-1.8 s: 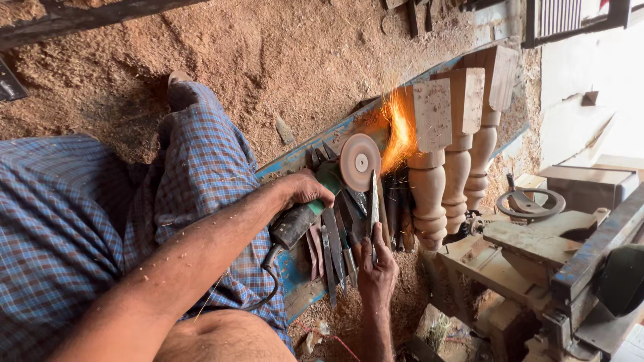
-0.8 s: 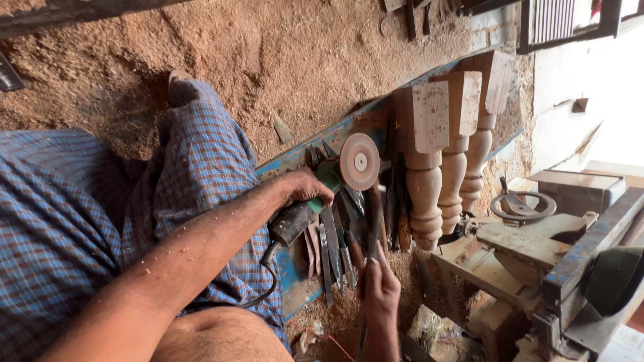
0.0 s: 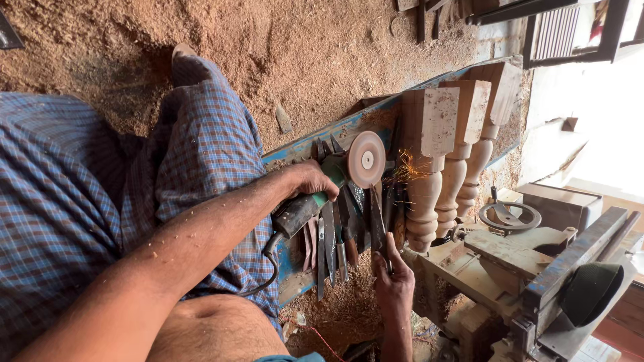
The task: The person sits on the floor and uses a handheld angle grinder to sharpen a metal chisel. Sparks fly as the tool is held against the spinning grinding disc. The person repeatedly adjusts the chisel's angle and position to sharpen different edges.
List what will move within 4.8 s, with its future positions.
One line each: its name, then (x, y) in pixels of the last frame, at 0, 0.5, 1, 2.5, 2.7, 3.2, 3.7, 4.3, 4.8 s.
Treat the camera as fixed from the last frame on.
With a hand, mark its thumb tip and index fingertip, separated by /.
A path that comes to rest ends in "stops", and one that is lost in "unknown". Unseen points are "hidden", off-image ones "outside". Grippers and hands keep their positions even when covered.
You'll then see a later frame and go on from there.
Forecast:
green and black angle grinder: (324, 189) (324, 188) (323, 189) (324, 189) (323, 189) (322, 189) (323, 188) (313, 158) (318, 163)
long flat steel chisel: (382, 239) (387, 234) (389, 233) (384, 259) (385, 258) (389, 256) (390, 256) (303, 238) (296, 280)
left hand: (332, 199)/(323, 195) (331, 198)/(322, 194) (330, 198)/(324, 192) (331, 199)/(322, 195) (331, 200)/(323, 194) (331, 199)/(322, 194) (333, 197)/(322, 193) (325, 160)/(325, 159) (328, 167)/(328, 169)
right hand: (376, 258)/(388, 235) (381, 252)/(394, 231) (383, 249)/(397, 229) (389, 243)/(373, 234) (388, 242)/(372, 236) (393, 240)/(377, 233) (395, 242)/(384, 242) (293, 252)/(314, 235) (356, 214)/(372, 198)

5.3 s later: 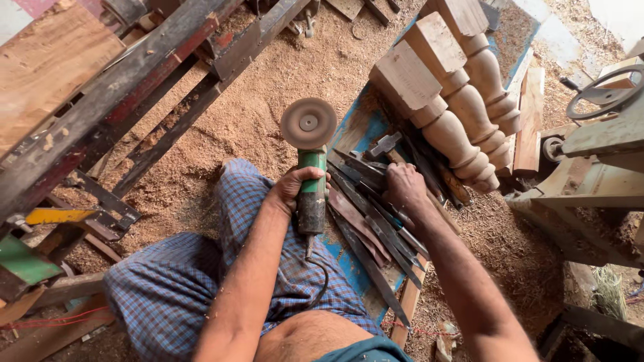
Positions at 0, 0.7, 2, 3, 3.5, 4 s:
green and black angle grinder: (312, 177) (341, 199) stops
long pointed dark steel chisel: (387, 181) (444, 217) (416, 229) (413, 228) (420, 233) (421, 239)
left hand: (319, 174)/(326, 176) (353, 197)/(354, 197) (351, 206)/(346, 207) stops
right hand: (389, 195)/(394, 178) (434, 221)/(451, 187) (417, 252)/(424, 222) (415, 252)/(422, 221) (419, 247)/(421, 223) (423, 245)/(414, 234)

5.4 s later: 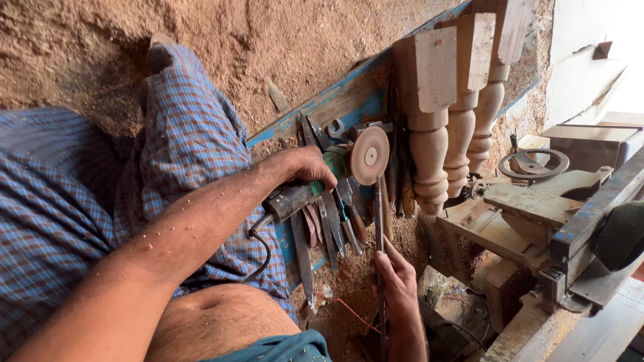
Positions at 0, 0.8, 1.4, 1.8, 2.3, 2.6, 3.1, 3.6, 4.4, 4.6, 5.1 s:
long pointed dark steel chisel: (380, 251) (369, 238) (361, 245) (362, 248) (359, 268) (362, 268) (362, 269) (363, 266) (385, 232) (383, 229) (382, 228)
right hand: (378, 256)/(378, 241) (361, 233)/(378, 214) (352, 239)/(371, 220) (351, 246)/(371, 226) (367, 263)/(369, 239) (372, 262)/(367, 240) (368, 259)/(365, 240) (356, 256)/(359, 252) (379, 242)/(389, 217) stops

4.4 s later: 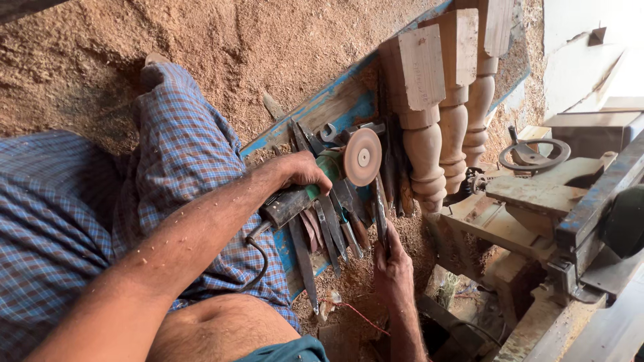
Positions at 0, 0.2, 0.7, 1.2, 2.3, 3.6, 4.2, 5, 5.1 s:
long pointed dark steel chisel: (384, 233) (382, 230) (381, 229) (381, 230) (382, 227) (381, 228) (383, 231) (407, 248) (381, 243)
right hand: (379, 243)/(387, 217) (377, 242)/(386, 218) (377, 240)/(385, 216) (376, 240)/(383, 217) (376, 238)/(384, 213) (371, 244)/(390, 218) (375, 245)/(393, 219) (439, 248)/(424, 246) (420, 259)/(407, 252)

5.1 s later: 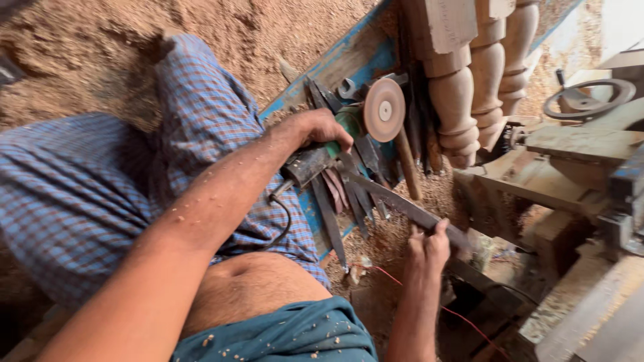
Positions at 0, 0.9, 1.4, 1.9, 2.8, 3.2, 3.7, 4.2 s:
green and black angle grinder: (334, 143) (342, 137) (323, 126) (330, 150) stops
long pointed dark steel chisel: (408, 208) (342, 195) (347, 175) (397, 202) (403, 201) (402, 200) (399, 201) (397, 208)
left hand: (347, 149)/(336, 146) (355, 141)/(349, 136) (338, 126)/(336, 128) (341, 158)/(333, 157) stops
right hand: (449, 223)/(435, 216) (352, 237)/(343, 224) (337, 202)/(357, 189) (385, 223)/(404, 203) (399, 221)/(412, 199) (402, 222)/(411, 199) (398, 221)/(404, 199) (397, 218)/(396, 198)

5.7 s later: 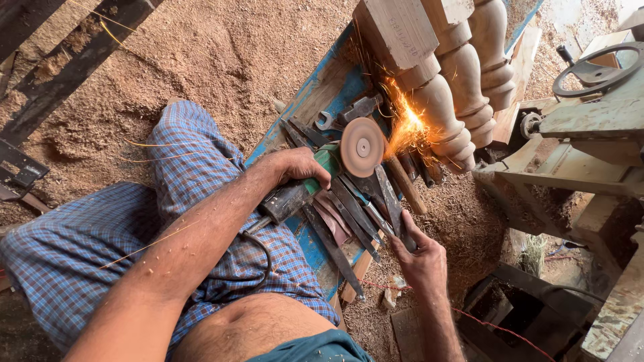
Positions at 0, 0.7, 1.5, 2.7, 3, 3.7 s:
right hand: (392, 240)/(404, 214) (390, 239)/(400, 213) (391, 232)/(390, 212) (387, 237)/(404, 211) (386, 238)/(404, 211) (381, 231)/(388, 227)

